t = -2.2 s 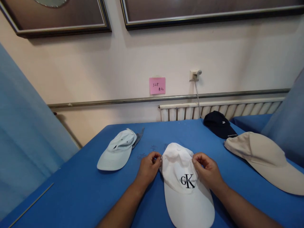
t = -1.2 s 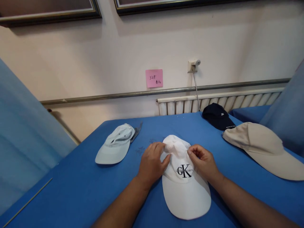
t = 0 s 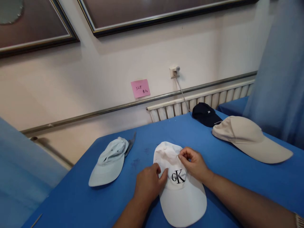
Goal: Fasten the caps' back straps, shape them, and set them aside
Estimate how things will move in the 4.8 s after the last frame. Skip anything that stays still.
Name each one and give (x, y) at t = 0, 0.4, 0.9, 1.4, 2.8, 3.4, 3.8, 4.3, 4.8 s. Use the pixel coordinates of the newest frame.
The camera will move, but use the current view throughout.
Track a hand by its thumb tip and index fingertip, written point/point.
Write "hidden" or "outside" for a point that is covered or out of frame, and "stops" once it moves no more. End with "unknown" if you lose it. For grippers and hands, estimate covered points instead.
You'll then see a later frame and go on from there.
left hand: (166, 170)/(161, 175) (169, 176)/(167, 180) (158, 164)/(156, 165) (157, 160)/(155, 162) (157, 155)/(160, 151) (165, 167)/(163, 171) (165, 169)/(166, 173) stops

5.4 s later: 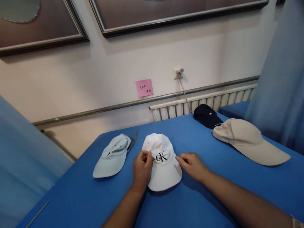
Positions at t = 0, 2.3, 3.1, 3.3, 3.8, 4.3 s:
white cap with black CK logo: (161, 161) (187, 122) stops
pale blue cap with small dark logo: (113, 156) (113, 156) (109, 159) (108, 154) (164, 157) (160, 150)
left hand: (151, 153)/(151, 157) (163, 164)/(165, 163) (106, 156)/(107, 154) (103, 155)/(103, 153) (145, 155)/(147, 153) (142, 151)/(145, 149)
right hand: (176, 158)/(182, 168) (191, 135)/(193, 133) (171, 166)/(173, 164) (171, 167)/(172, 165) (183, 144)/(181, 147) (181, 145)/(183, 146)

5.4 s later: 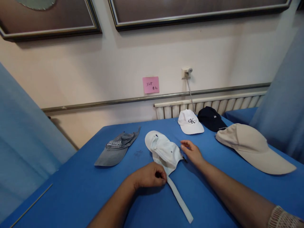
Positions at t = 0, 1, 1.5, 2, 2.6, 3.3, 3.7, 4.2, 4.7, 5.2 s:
pale blue cap with small dark logo: (164, 152) (166, 153) (170, 148) (167, 149) (166, 148) stops
left hand: (164, 183)/(167, 184) (162, 166)/(172, 154) (154, 162)/(162, 152) (160, 157)/(160, 153) (151, 150)/(151, 152) (166, 163)/(169, 163) (167, 164)/(169, 165) (167, 164)/(170, 165) (172, 166)/(173, 161) (171, 165)/(171, 162)
right hand: (180, 146)/(180, 143) (174, 152)/(171, 145) (187, 149)/(184, 148) (178, 154)/(175, 152) (180, 150)/(180, 149) (176, 169)/(179, 164) (178, 179)/(180, 169) (179, 169)/(180, 169) (173, 158)/(175, 158) (172, 165)/(172, 161)

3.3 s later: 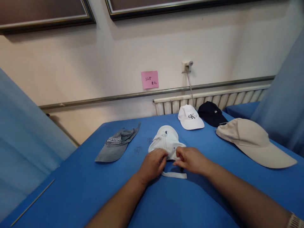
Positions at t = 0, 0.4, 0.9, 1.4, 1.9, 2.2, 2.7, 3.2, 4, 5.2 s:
left hand: (166, 158)/(169, 158) (166, 159)/(169, 160) (167, 159)/(170, 160) (171, 161)/(173, 156) (170, 160)/(171, 157) (171, 160)/(171, 157) (170, 163)/(169, 164) (175, 170)/(175, 172) (170, 156)/(166, 165) (172, 158)/(167, 166)
right hand: (175, 163)/(178, 159) (177, 173)/(180, 163) (179, 164)/(180, 164) (173, 153)/(174, 153) (172, 160)/(171, 156) (172, 160)/(171, 155) (175, 159)/(175, 156) stops

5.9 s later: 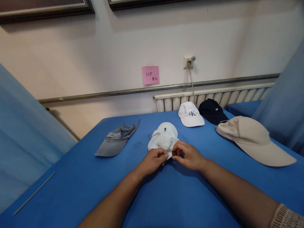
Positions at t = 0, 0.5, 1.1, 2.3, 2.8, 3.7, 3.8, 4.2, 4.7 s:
left hand: (170, 156)/(165, 163) (168, 156)/(166, 162) (168, 156)/(168, 161) (171, 155)/(170, 159) (171, 156)/(170, 157) (168, 156)/(168, 157) (170, 156)/(170, 157) (174, 163)/(173, 151) (166, 154)/(167, 152)
right hand: (175, 158)/(174, 154) (173, 158)/(173, 156) (173, 159)/(173, 156) (173, 158)/(171, 156) (173, 157)/(172, 155) (173, 156)/(172, 154) (172, 158)/(172, 155) (171, 157)/(172, 153) (178, 141)/(176, 145)

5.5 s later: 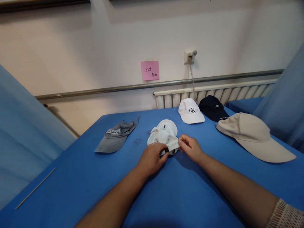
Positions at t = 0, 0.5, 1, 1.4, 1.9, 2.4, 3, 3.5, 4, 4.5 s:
left hand: (168, 154)/(170, 151) (167, 151)/(167, 146) (169, 150)/(170, 151) (172, 152)/(172, 152) (173, 148)/(166, 142) (173, 148)/(165, 143) (174, 148)/(166, 144) (174, 149)/(165, 144) (173, 149)/(166, 145) (169, 145)/(163, 142)
right hand: (178, 141)/(180, 146) (173, 150)/(170, 153) (175, 147)/(174, 144) (174, 145)/(174, 149) (174, 145)/(175, 151) (176, 146)/(181, 143) (174, 148)/(180, 144) (174, 148)/(180, 144) (173, 149)/(180, 146) (180, 141)/(179, 144)

